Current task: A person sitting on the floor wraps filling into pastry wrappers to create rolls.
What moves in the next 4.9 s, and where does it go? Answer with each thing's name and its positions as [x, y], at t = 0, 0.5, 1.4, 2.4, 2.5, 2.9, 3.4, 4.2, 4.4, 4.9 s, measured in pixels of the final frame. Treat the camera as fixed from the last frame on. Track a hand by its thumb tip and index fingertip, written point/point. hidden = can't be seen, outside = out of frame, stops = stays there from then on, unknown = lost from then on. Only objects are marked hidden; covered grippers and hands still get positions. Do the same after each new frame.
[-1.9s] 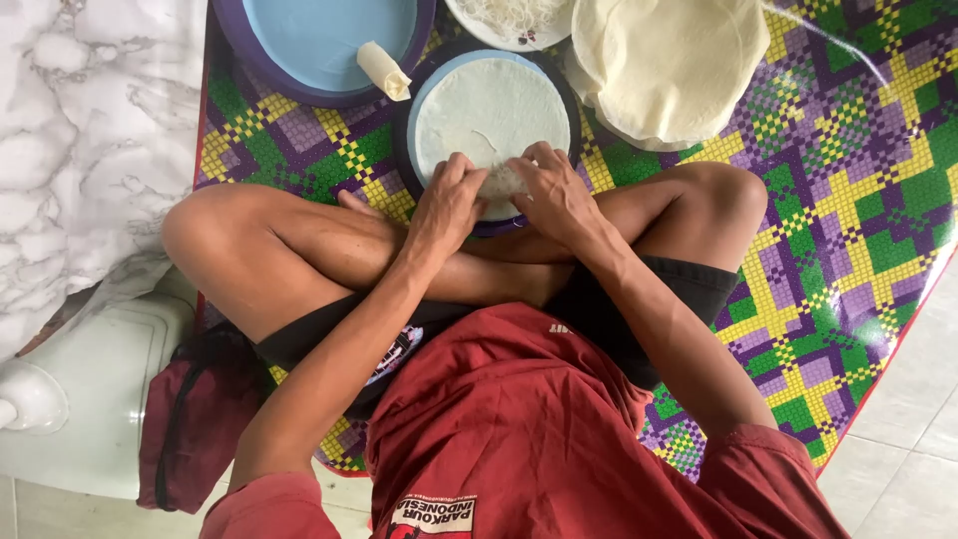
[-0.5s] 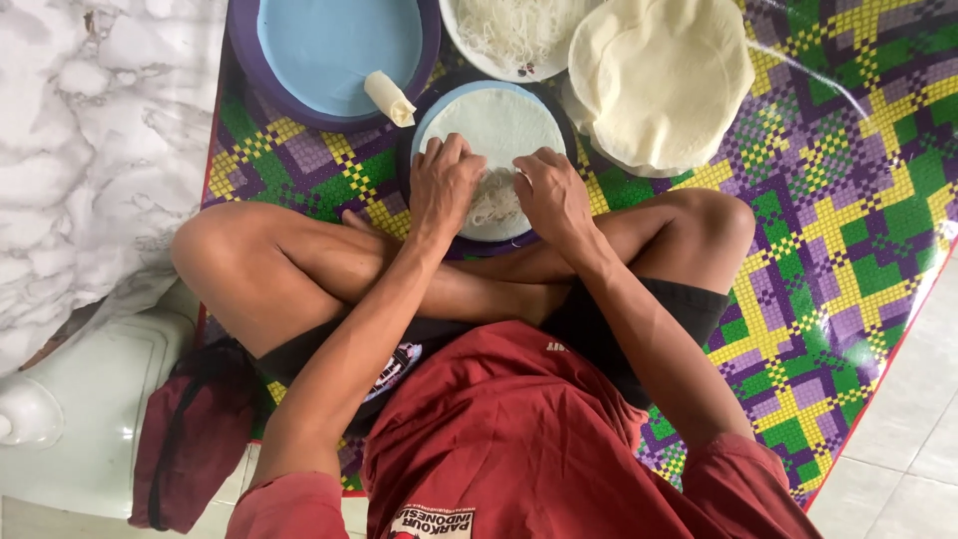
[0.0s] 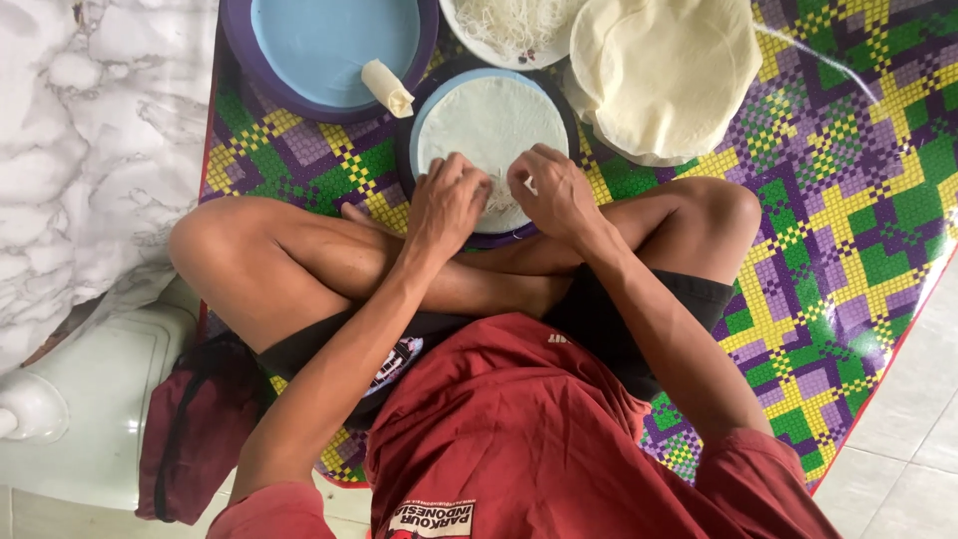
small mound of white noodles: [498, 196] [492, 200] [496, 201] [493, 201] [493, 204] [497, 202] [512, 215] stops
left hand: [489, 186]/[480, 189] [485, 198]/[480, 194] [491, 200]/[485, 194] [485, 203]/[481, 195] [487, 203]/[482, 195] [493, 202]/[485, 185] [514, 160]/[503, 164] [515, 87]/[519, 78] [509, 68]/[511, 59] [509, 55]/[510, 36]
right hand: [514, 177]/[519, 181] [511, 201]/[502, 191] [515, 208]/[509, 193] [509, 204]/[509, 203] [510, 206]/[507, 201] [511, 210]/[507, 182] [541, 147]/[529, 145] [544, 62]/[556, 64] [557, 28]/[558, 25] outside

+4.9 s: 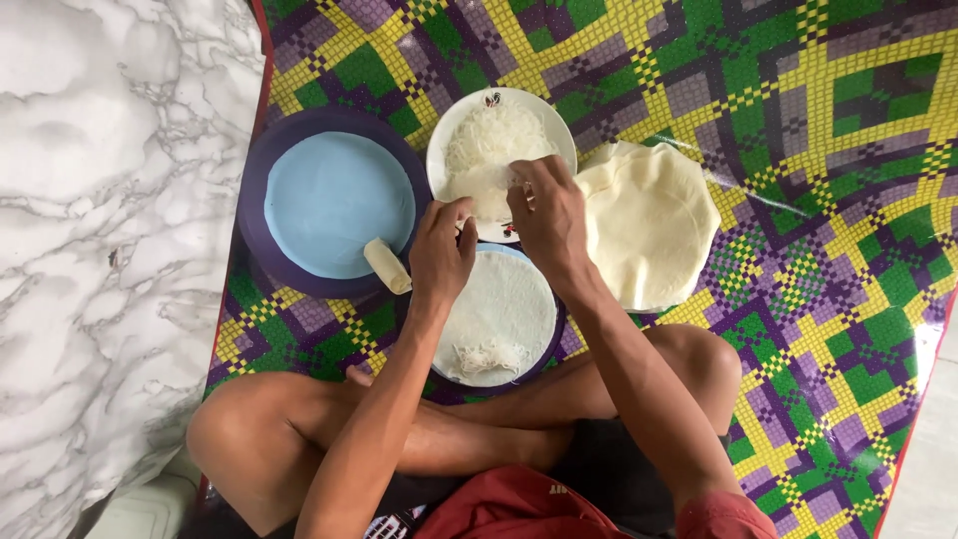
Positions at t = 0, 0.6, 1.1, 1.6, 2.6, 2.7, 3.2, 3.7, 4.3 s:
pinch of white noodles: [488, 201] [490, 195] [490, 199] [494, 200] [499, 200] [498, 202] [502, 192] [509, 196] [498, 211]
left hand: [469, 222]/[469, 206] [491, 211]/[479, 181] [496, 209]/[477, 172] [509, 220]/[477, 163] [489, 219]/[480, 179] [482, 219]/[478, 180] [502, 222]/[480, 174] [504, 210]/[504, 188] [505, 221]/[501, 176]
right hand: [520, 184]/[510, 170] [501, 197]/[496, 161] [507, 185]/[501, 179] [516, 184]/[511, 178] [526, 193]/[516, 182] [511, 202]/[512, 182] [519, 183]/[508, 171] [534, 178]/[527, 164] [506, 203]/[502, 191]

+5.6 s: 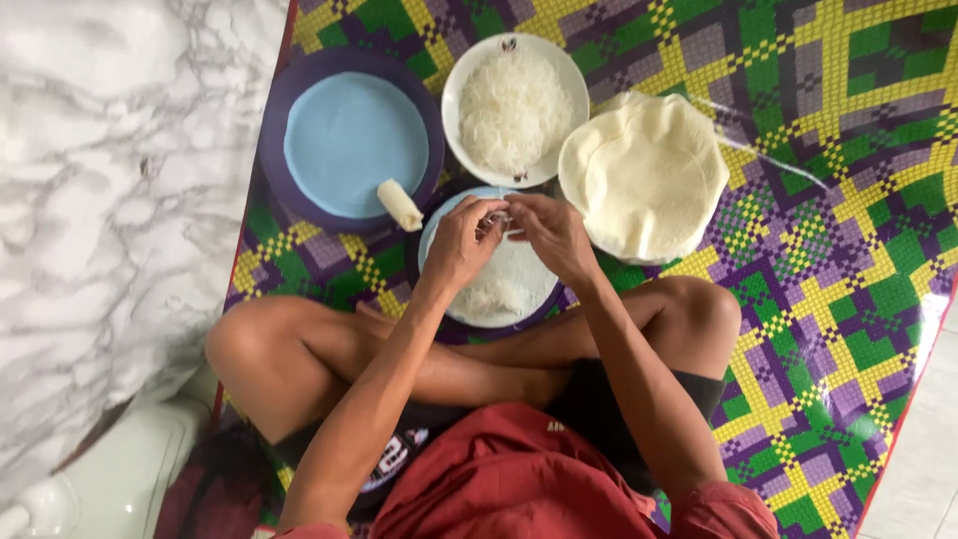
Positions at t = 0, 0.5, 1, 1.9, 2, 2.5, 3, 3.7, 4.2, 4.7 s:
small mound of white noodles: [494, 298] [494, 298] [494, 298] [494, 298] [494, 298] [494, 298] [494, 298] [472, 285] stops
pinch of white noodles: [500, 219] [477, 258] [470, 237] [459, 264] [458, 265] [470, 276] [474, 276] hidden hidden hidden
left hand: [501, 222]/[507, 204] [471, 262]/[482, 244] [462, 234]/[468, 226] [454, 262]/[460, 249] [456, 267]/[466, 250] [475, 284]/[482, 243] [471, 277]/[473, 270] [471, 282]/[470, 267] [455, 271]/[464, 257] [460, 269]/[475, 250]
right hand: [518, 207]/[505, 202] [493, 249]/[488, 239] [489, 226]/[495, 229] [484, 281]/[487, 277] [489, 278]/[490, 278] [502, 271]/[482, 259] [494, 271]/[484, 263] [488, 288]/[480, 273] [496, 276]/[493, 254] [496, 271]/[486, 266]

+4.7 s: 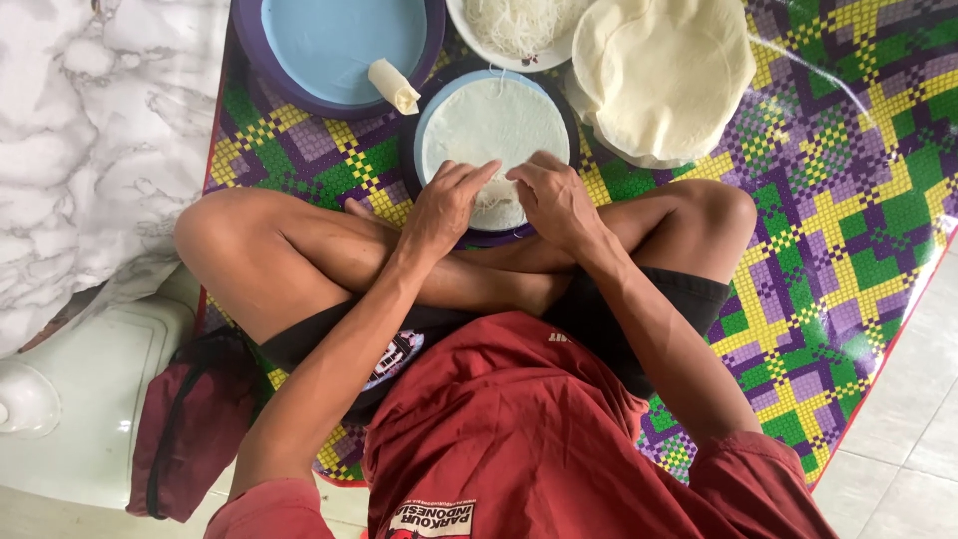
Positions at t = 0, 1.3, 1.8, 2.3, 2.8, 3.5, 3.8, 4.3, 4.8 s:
left hand: [480, 181]/[497, 161] [505, 141]/[500, 133] [512, 109]/[506, 110] [512, 102]/[506, 110] [508, 140]/[508, 139] [483, 197]/[494, 184] [481, 204]/[488, 186] [492, 209]/[488, 178] [496, 208]/[488, 178]
right hand: [519, 184]/[508, 178] [534, 141]/[526, 126] [531, 110]/[523, 97] [530, 119]/[526, 101] [515, 146]/[507, 131] [510, 195]/[501, 187] [523, 190]/[511, 181] [530, 205]/[527, 184] [526, 191]/[519, 188]

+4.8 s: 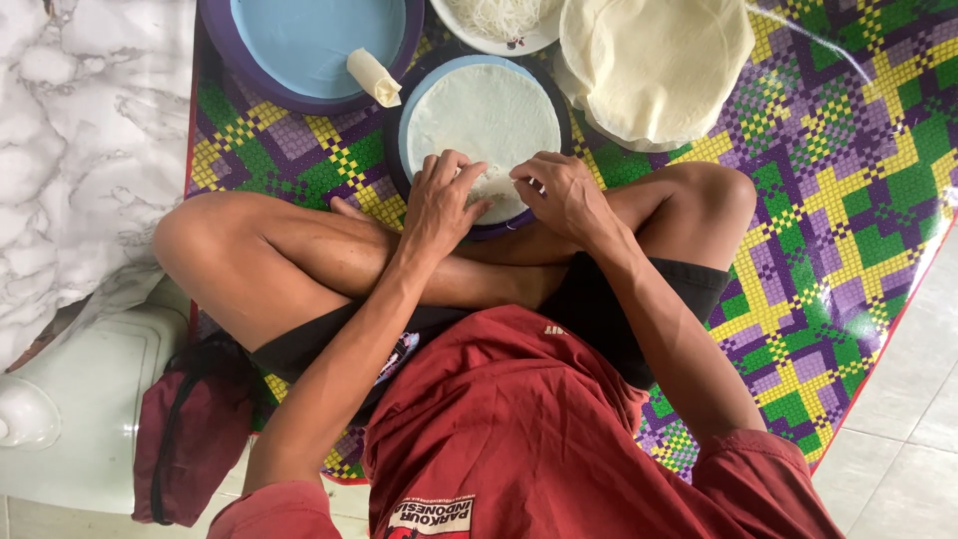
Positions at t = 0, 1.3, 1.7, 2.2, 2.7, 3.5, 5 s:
left hand: [491, 201]/[482, 170] [470, 170]/[474, 166] [468, 167]/[478, 164] [476, 166]/[482, 160] [491, 177]/[487, 176] [471, 182]/[476, 183] [474, 148]/[473, 154]
right hand: [521, 182]/[514, 179] [507, 177]/[502, 165] [518, 159]/[502, 160] [508, 164]/[494, 144] [511, 164]/[497, 139] [515, 159]/[500, 151] [514, 166]/[513, 179]

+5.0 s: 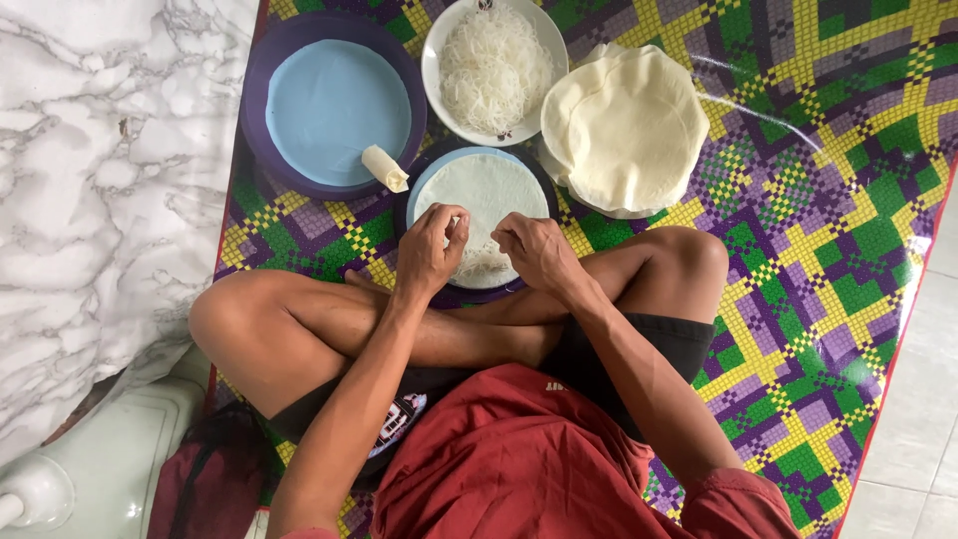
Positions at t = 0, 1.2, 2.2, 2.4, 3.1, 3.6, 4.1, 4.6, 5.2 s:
thin white noodle strand: hidden hidden hidden [497, 151] [496, 134] [496, 185] [473, 220] [473, 233] [482, 245]
left hand: [465, 215]/[465, 219] [471, 218]/[472, 212] [467, 163]/[459, 209] [476, 149]/[476, 152] [486, 122]/[482, 118] [494, 176]/[494, 171] [456, 225]/[456, 222] [464, 237]/[470, 231] [479, 253]/[482, 245]
right hand: [501, 229]/[501, 240] [513, 235]/[488, 218] [511, 183]/[533, 222] [516, 167]/[509, 161] [509, 145]/[503, 138] [487, 193]/[480, 192] [487, 230]/[488, 220] [479, 227]/[474, 221] [486, 228]/[479, 224]

